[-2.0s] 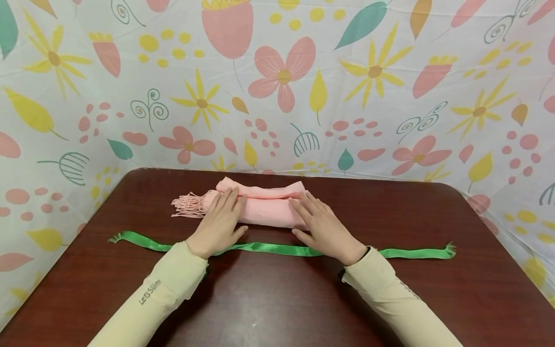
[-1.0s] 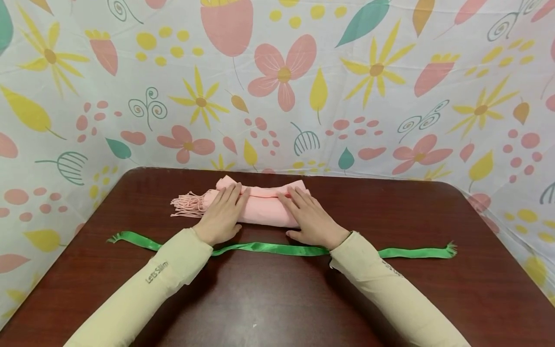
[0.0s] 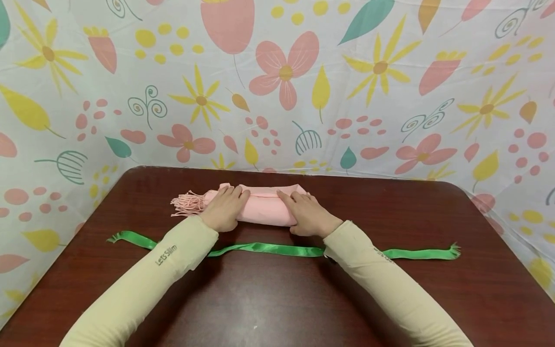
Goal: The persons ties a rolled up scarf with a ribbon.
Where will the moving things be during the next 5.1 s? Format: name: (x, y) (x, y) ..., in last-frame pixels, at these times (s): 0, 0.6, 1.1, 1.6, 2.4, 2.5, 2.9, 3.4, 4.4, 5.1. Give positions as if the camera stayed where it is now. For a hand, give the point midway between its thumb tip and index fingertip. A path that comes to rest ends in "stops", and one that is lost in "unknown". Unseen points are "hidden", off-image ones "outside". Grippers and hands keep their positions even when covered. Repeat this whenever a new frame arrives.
rolled pink scarf with tassels: (258, 206) (258, 206) (258, 206) (260, 207) (263, 205) (263, 204) (264, 203) (267, 201) (285, 204) (293, 205)
left hand: (250, 207) (251, 208) (252, 206) (254, 209) (256, 206) (256, 205) (255, 203) (258, 202) (278, 204) (285, 201)
right hand: (294, 210) (294, 212) (296, 213) (297, 213) (300, 209) (300, 208) (301, 207) (305, 206) (328, 212) (337, 216)

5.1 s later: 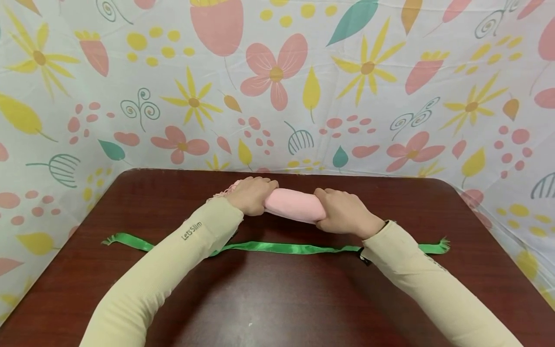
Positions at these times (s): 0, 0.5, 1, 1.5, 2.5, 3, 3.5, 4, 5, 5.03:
rolled pink scarf with tassels: (285, 203) (289, 204) (295, 203) (304, 205) (309, 215) (310, 222) (307, 229) (300, 235) (289, 246) (289, 246)
left hand: (278, 200) (282, 199) (286, 194) (298, 193) (300, 198) (304, 205) (301, 202) (299, 202) (295, 212) (294, 212)
right hand: (329, 214) (334, 215) (338, 219) (347, 222) (344, 240) (343, 248) (334, 256) (323, 261) (304, 276) (304, 276)

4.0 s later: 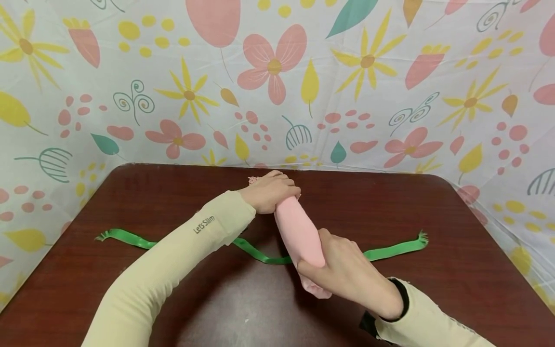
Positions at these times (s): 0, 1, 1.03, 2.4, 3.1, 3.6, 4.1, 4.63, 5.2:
rolled pink scarf with tassels: (297, 231) (287, 242) (287, 242) (284, 245) stops
green satin ribbon: (277, 260) (277, 260) (277, 260) (277, 260) (277, 260) (277, 260) (277, 260) (262, 266) (262, 266)
left hand: (297, 198) (292, 209) (292, 209) (296, 212) (291, 209) (283, 196) (256, 204) (244, 238) (238, 258)
right hand: (321, 258) (302, 272) (302, 273) (296, 279) (299, 270) (319, 257) (339, 256) (346, 272) (346, 261)

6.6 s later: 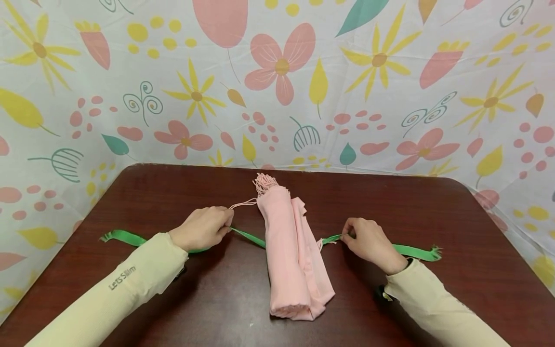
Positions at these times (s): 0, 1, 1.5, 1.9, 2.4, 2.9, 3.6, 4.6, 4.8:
green satin ribbon: (261, 243) (261, 236) (260, 235) (262, 229) (265, 228) (275, 201) (270, 207) (285, 209) (284, 209)
left hand: (234, 229) (259, 217) (270, 210) (274, 207) (283, 202) (289, 199) (300, 196) (294, 189) (293, 192)
right hand: (353, 236) (338, 214) (329, 210) (322, 209) (309, 205) (297, 207) (287, 207) (293, 200) (293, 200)

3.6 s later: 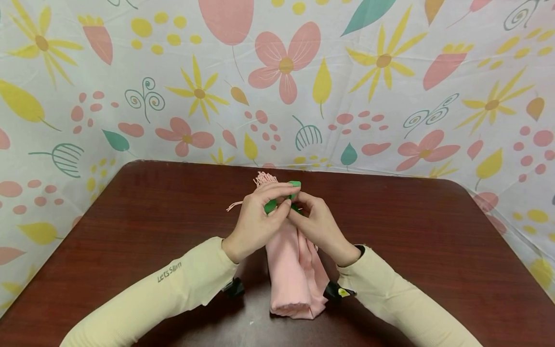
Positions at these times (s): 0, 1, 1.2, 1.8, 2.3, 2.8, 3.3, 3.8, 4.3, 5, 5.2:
green satin ribbon: (273, 205) (288, 208) (287, 208) (285, 212) (287, 215) (286, 220) (285, 223) (284, 224) stops
left hand: (303, 195) (296, 188) (295, 191) (289, 193) (277, 200) (262, 197) (254, 211) (245, 221) (238, 228) (225, 233) (220, 234)
right hand: (290, 205) (296, 199) (296, 199) (299, 198) (310, 196) (329, 192) (347, 194) (357, 203) (371, 210) (374, 219) (377, 220)

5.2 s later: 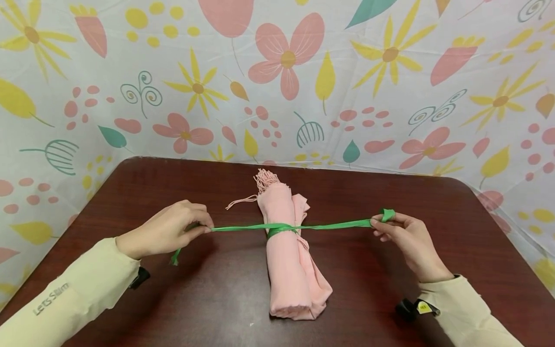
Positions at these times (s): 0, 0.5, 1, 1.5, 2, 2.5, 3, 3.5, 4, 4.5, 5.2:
left hand: (220, 234) (211, 237) (208, 237) (219, 239) (226, 236) (230, 240) (244, 234) (258, 238) (270, 235) (273, 233) (263, 216)
right hand: (380, 220) (384, 224) (385, 224) (375, 226) (363, 226) (365, 227) (360, 227) (346, 235) (331, 236) (327, 232) (338, 213)

